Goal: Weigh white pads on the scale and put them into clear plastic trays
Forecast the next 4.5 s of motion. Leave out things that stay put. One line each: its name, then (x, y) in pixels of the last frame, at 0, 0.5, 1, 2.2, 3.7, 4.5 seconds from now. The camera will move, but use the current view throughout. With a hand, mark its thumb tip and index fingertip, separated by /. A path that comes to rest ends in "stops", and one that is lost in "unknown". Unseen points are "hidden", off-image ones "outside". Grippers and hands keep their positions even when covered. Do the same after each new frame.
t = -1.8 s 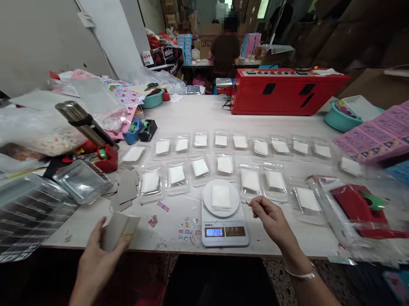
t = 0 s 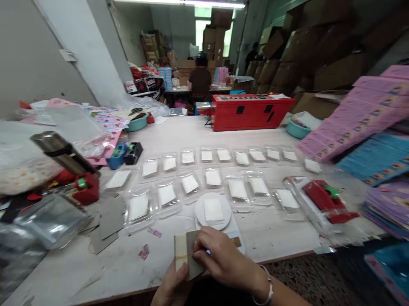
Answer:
bundle of white sheets: (185, 255) hidden hidden (173, 279) (155, 262) (159, 271)
grey cardboard card: (195, 253) hidden hidden (169, 284) (159, 261) (162, 268)
right hand: (196, 254)/(196, 258) (189, 258)/(194, 255) (195, 258)/(196, 261) (174, 235)/(184, 239) (169, 243)/(161, 241) (158, 247)/(168, 243)

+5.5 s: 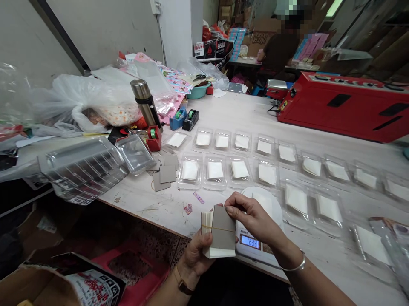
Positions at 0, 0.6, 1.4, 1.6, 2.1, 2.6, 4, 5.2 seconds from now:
bundle of white sheets: (216, 234) (215, 232) (221, 236) (215, 229) (181, 225) (168, 232) (264, 284) (262, 281)
grey cardboard card: (224, 228) (224, 226) (231, 216) (233, 203) (237, 185) (165, 166) (168, 167) (168, 167)
thin white sheet: hidden hidden hidden hidden hidden hidden (266, 266) (276, 266)
left hand: (211, 234)/(226, 211) (209, 227)/(223, 211) (215, 238)/(228, 210) (209, 233)/(224, 217) (172, 232)/(186, 216) (155, 239)/(172, 214) (257, 259)/(266, 249) (258, 261)/(261, 241)
right hand: (226, 207)/(227, 214) (226, 212)/(229, 214) (238, 199)/(240, 205) (245, 193)/(245, 197) (222, 179)/(221, 178) (167, 155)/(169, 154) (296, 279)/(281, 269) (293, 271)/(283, 270)

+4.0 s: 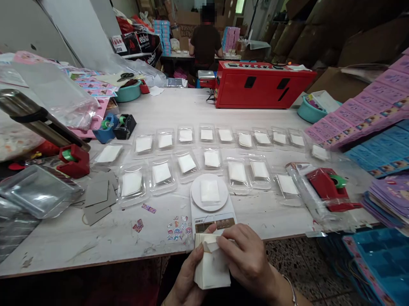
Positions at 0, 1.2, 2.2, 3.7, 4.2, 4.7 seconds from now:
bundle of white sheets: (212, 263) (209, 262) (176, 247) (181, 230) (182, 232) (182, 235)
thin white sheet: (213, 246) (216, 243) (209, 189) (210, 194) stops
left hand: (203, 244)/(214, 229) (200, 247)/(211, 224) (166, 238)/(184, 227) (170, 226)/(181, 219) (165, 232)/(178, 220) (170, 230)/(183, 215)
right hand: (230, 246)/(216, 244) (226, 240)/(217, 245) (219, 201)/(216, 199) (212, 182)/(213, 185) (214, 181)/(214, 185) (212, 185)/(212, 187)

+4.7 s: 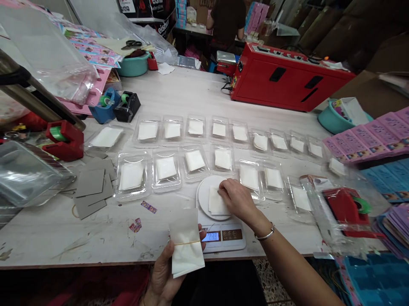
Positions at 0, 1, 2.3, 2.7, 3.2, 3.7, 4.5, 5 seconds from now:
bundle of white sheets: (187, 247) (180, 243) (194, 290) (188, 299) (192, 287) (161, 271) (164, 263) (165, 260)
thin white sheet: (217, 201) (221, 201) (229, 274) (223, 266) (220, 269) (185, 252) (189, 244) (189, 243)
left hand: (172, 240)/(189, 223) (165, 236)/(191, 214) (184, 286)/(200, 263) (176, 287)/(201, 273) (186, 284)/(202, 245) (147, 265)/(176, 226) (153, 261)/(175, 230) (153, 259)/(174, 229)
right hand: (221, 190)/(221, 192) (227, 193)/(224, 194) (225, 249)/(216, 246) (220, 243)/(209, 240) (215, 234)/(208, 230) (223, 190)/(223, 189) stops

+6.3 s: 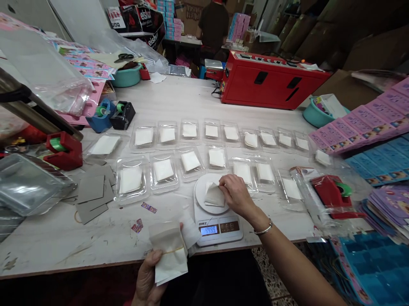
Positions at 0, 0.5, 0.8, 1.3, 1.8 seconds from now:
bundle of white sheets: (169, 252) (167, 254) (168, 256) (185, 266) (187, 265)
thin white sheet: (215, 195) (224, 196) (231, 206) (214, 237) (212, 242)
left hand: (161, 250)/(176, 221) (158, 251)/(170, 224) (160, 254)/(176, 225) (175, 265)/(192, 227) (178, 261)/(195, 227)
right hand: (222, 186)/(220, 189) (232, 187)/(233, 190) (237, 194)/(239, 198) (212, 219)/(213, 225) (209, 218)/(202, 215)

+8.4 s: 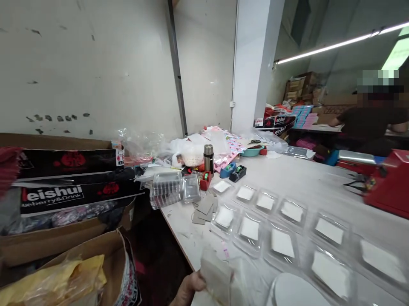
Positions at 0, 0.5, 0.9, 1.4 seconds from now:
bundle of white sheets: (219, 279) (232, 287) (244, 295) (259, 304)

